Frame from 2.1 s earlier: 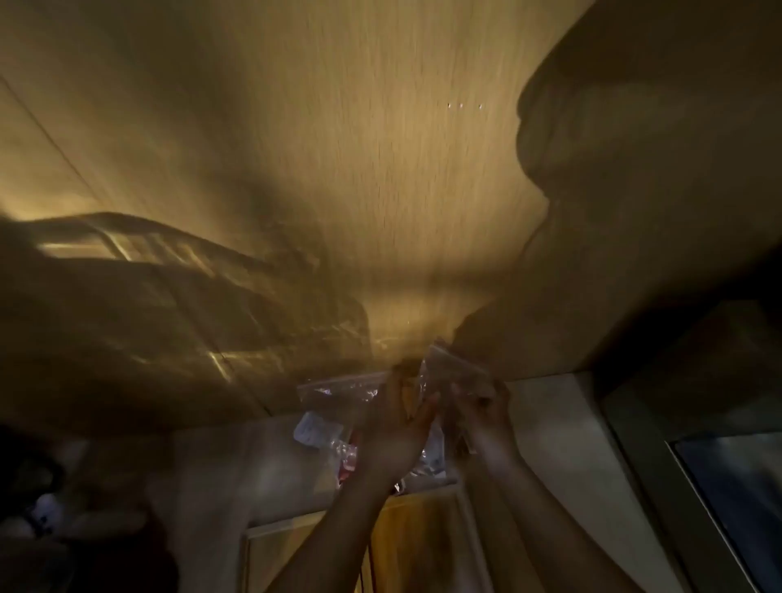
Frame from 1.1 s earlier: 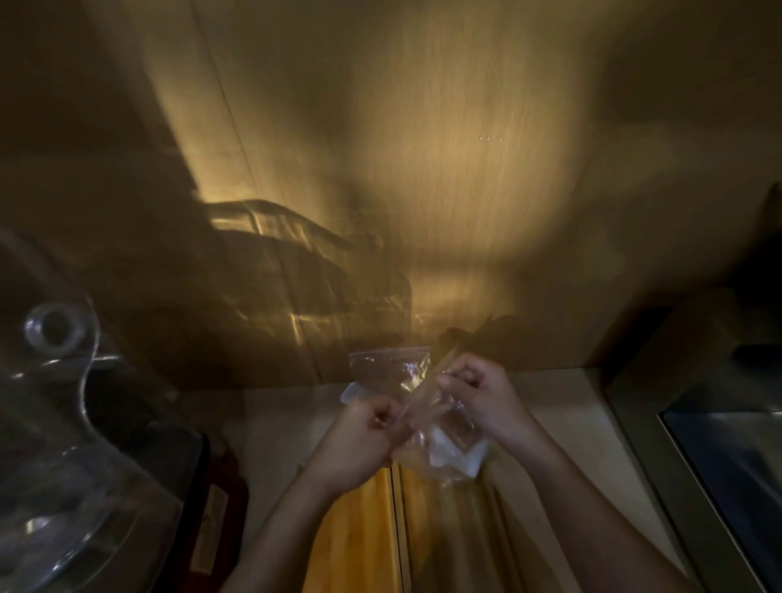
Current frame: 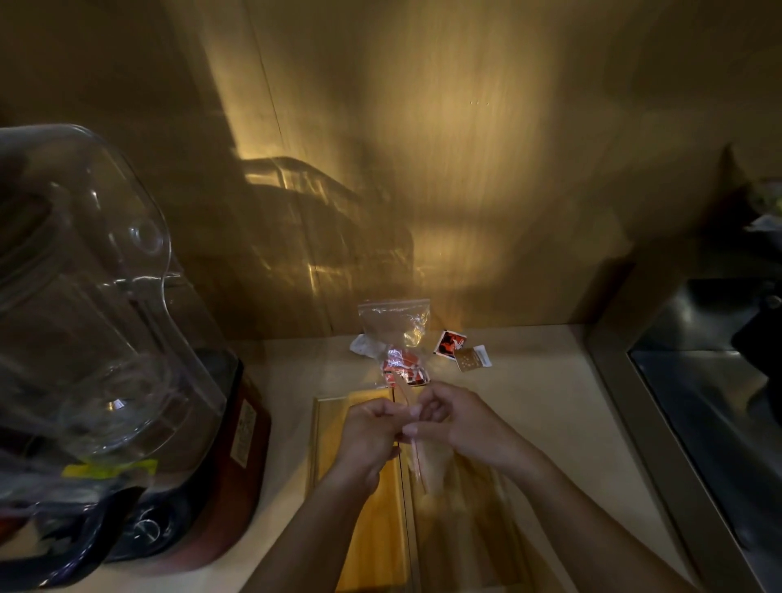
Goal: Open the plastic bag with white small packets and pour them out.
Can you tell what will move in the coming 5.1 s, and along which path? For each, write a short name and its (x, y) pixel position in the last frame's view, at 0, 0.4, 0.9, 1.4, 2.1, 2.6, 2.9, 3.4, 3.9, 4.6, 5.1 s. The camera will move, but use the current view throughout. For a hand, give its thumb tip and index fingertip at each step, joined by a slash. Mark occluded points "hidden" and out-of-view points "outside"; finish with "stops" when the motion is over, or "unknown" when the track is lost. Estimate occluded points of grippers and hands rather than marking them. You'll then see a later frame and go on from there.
clear zip plastic bag: (422, 452) (431, 464) (435, 454) (426, 442) (438, 431) (446, 449) (444, 474) (434, 449) (429, 439) (439, 432) (439, 424)
bunch of white and brown packets: (436, 447) (430, 475) (439, 472) (424, 461) (435, 455) (443, 481) (449, 512) (446, 494) (434, 478) (446, 447) (442, 445)
left hand: (423, 404)/(414, 417) (438, 413)/(424, 437) (429, 424)/(425, 435) (390, 418)/(375, 411) (422, 403)/(393, 386) (427, 439)/(432, 440) (413, 431)/(418, 437) (386, 418)/(373, 411) (426, 492)/(414, 467) (408, 433)/(412, 441) (401, 391)/(402, 395)
right hand: (403, 430)/(409, 415) (423, 432)/(425, 435) (436, 422)/(442, 435) (456, 407)/(466, 416) (464, 404)/(475, 426) (476, 425)/(486, 450) (467, 423)/(470, 441) (444, 451)/(449, 422) (458, 480)/(446, 469) (465, 432)/(462, 435) (469, 395)/(471, 403)

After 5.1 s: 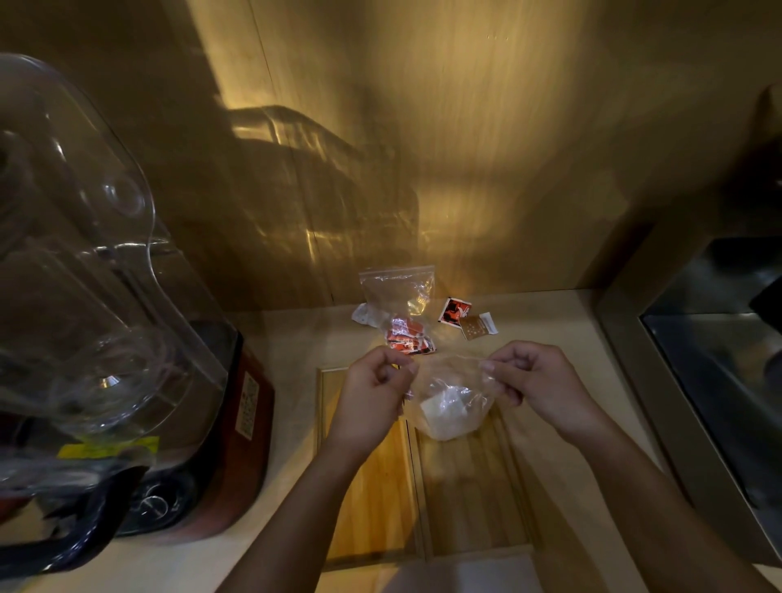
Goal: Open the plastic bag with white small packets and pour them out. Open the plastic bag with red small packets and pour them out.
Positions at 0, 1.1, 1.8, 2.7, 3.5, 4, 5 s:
clear zip plastic bag: (450, 394) (540, 404) (561, 436) (569, 417) stops
clear zip plastic bag: (400, 304) (400, 304) (400, 304) (400, 304) (380, 336) (369, 414) (367, 429)
bunch of red packets: (409, 336) (409, 336) (409, 336) (407, 335) (390, 357) (379, 422) (369, 440)
left hand: (411, 361)/(413, 365) (526, 440)/(538, 447) (530, 458)/(540, 468) (402, 292)/(395, 298) (353, 308)/(361, 304) (341, 388)/(352, 398) (361, 397)/(361, 414)
right hand: (482, 364)/(485, 372) (610, 452)/(611, 449) (633, 437)/(627, 439) (418, 302)/(431, 296) (395, 298)/(392, 289) (350, 362)/(345, 356) (361, 407)/(365, 425)

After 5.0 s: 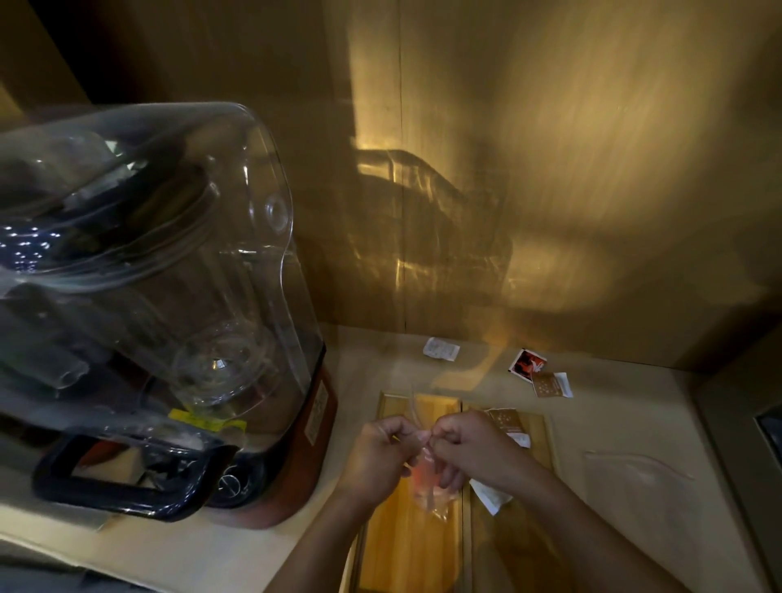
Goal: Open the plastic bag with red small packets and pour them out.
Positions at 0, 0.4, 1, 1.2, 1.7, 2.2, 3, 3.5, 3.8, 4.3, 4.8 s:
clear zip plastic bag: (428, 465) (430, 467) (421, 453) (422, 453) (409, 485) (406, 511) (416, 482) (413, 470) (411, 467) (414, 458) (416, 442)
bunch of red packets: (426, 477) (428, 470) (419, 470) (423, 469) (412, 499) (413, 547) (411, 521) (416, 511) (418, 488) (418, 467) (414, 457)
left hand: (429, 432)/(427, 448) (397, 438)/(390, 455) (454, 485)/(414, 452) (418, 486)/(417, 472) (370, 460)/(374, 476) (366, 440)/(371, 449) (394, 535)/(374, 484) (381, 512)/(390, 500) (373, 470)/(381, 474) (368, 440)/(377, 439) (364, 417)/(373, 414)
right hand: (426, 441)/(428, 461) (449, 436)/(461, 453) (446, 446)/(460, 466) (431, 464)/(441, 443) (439, 450)/(458, 469) (428, 436)/(439, 454) (432, 552)/(420, 475) (430, 531)/(418, 476) (439, 481)/(430, 467) (445, 440)/(440, 434) (446, 420)/(445, 412)

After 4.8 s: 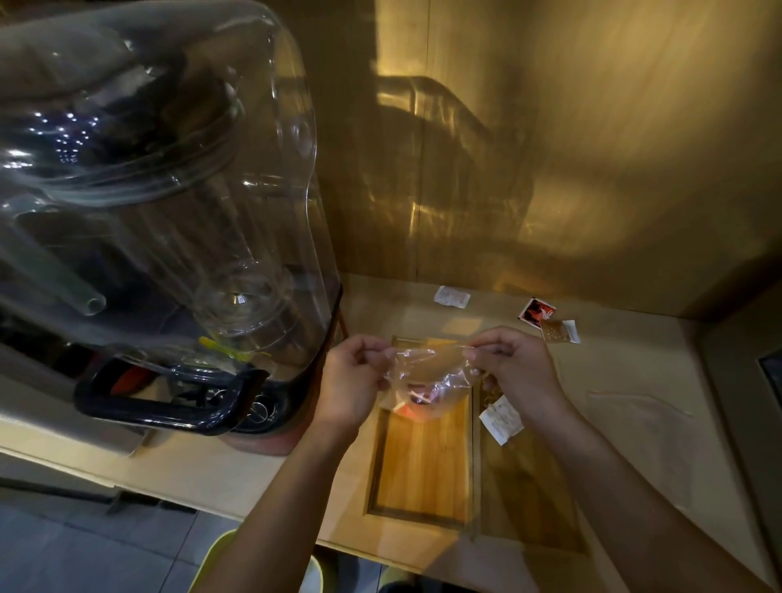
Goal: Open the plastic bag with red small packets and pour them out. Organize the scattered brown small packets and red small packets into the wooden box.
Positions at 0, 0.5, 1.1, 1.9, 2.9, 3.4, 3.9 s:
clear zip plastic bag: (431, 379) (433, 378) (498, 360) (619, 443) (665, 442) stops
bunch of red packets: (423, 399) (416, 420) (424, 417) stops
single white-backed packet: (452, 296) (452, 296) (452, 296) (452, 296) (452, 296) (457, 302) (453, 321)
left hand: (386, 350)/(395, 347) (396, 321)/(400, 318) (473, 325)/(480, 320) (608, 477)/(611, 480) (469, 297)/(467, 288) (443, 322)/(449, 306) (456, 325)/(459, 302)
right hand: (466, 354)/(466, 346) (478, 323)/(481, 315) (555, 330)/(565, 333) (704, 525)/(681, 508) (568, 315)/(577, 322) (545, 328)/(557, 329) (552, 341)/(558, 338)

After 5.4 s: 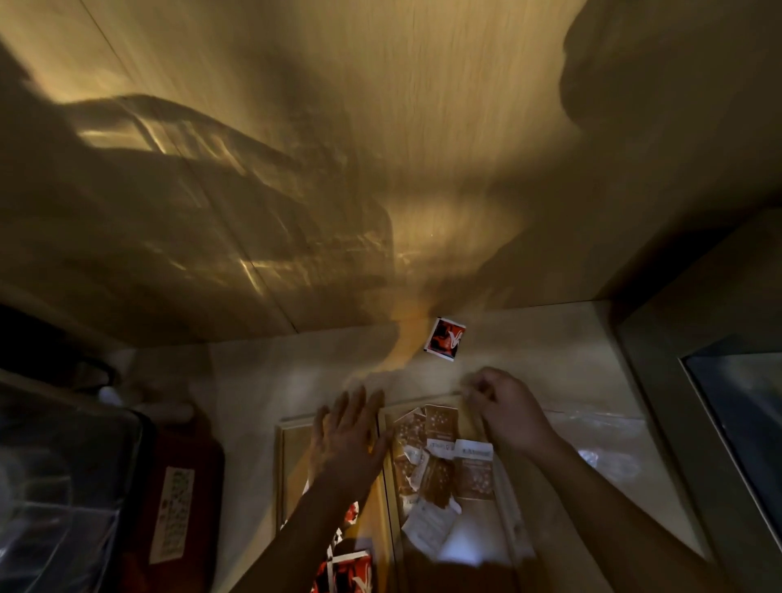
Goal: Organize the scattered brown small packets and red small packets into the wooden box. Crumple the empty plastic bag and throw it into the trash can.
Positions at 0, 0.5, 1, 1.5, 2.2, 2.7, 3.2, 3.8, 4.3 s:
clear zip plastic bag: (605, 462) (605, 462) (605, 462) (605, 462) (605, 462) (605, 462) (584, 511) (504, 455) (460, 459)
clear zip plastic bag: (601, 455) (601, 455) (601, 455) (601, 455) (601, 455) (601, 455) (575, 485) (501, 435) (455, 438)
single red packet: (445, 339) (444, 336) (416, 365) (347, 511) (350, 545) (350, 545) (350, 545) hidden hidden
left hand: (397, 427)/(379, 382) (388, 429)/(379, 390) (352, 453)/(337, 419) (316, 591)/(276, 522) (345, 562)/(322, 515) (549, 506)/(519, 465) (583, 528)/(583, 531) (489, 451)/(467, 439) (444, 482)/(452, 465)
right hand: (467, 389)/(466, 389) (435, 350)/(453, 321) (415, 359)/(413, 360) (347, 499)/(357, 508) (393, 506)/(393, 506) (618, 494)/(622, 479) (607, 518)/(601, 511) (536, 474)/(529, 448) (478, 485)/(471, 478)

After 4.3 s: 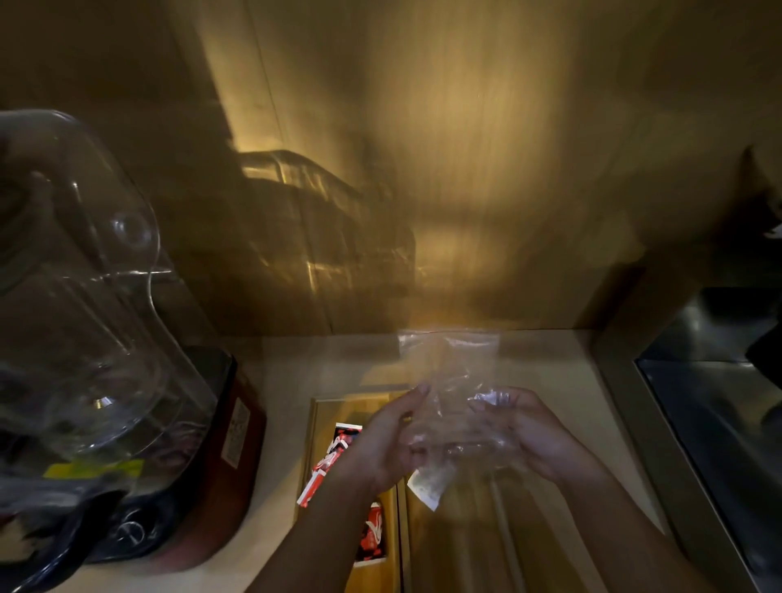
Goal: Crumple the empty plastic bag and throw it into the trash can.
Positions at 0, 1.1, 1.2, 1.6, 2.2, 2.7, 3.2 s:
clear zip plastic bag: (455, 410) (441, 464) (438, 481) (378, 494) outside outside outside
clear zip plastic bag: (452, 401) (441, 458) (438, 475) (378, 488) outside outside outside
left hand: (440, 395)/(447, 401) (370, 416)/(385, 426) (382, 436)/(403, 449) (346, 523)/(353, 494) outside outside outside
right hand: (464, 406)/(461, 413) (476, 454)/(468, 461) (467, 457)/(454, 470) (397, 448)/(383, 437) outside/(267, 586) outside outside

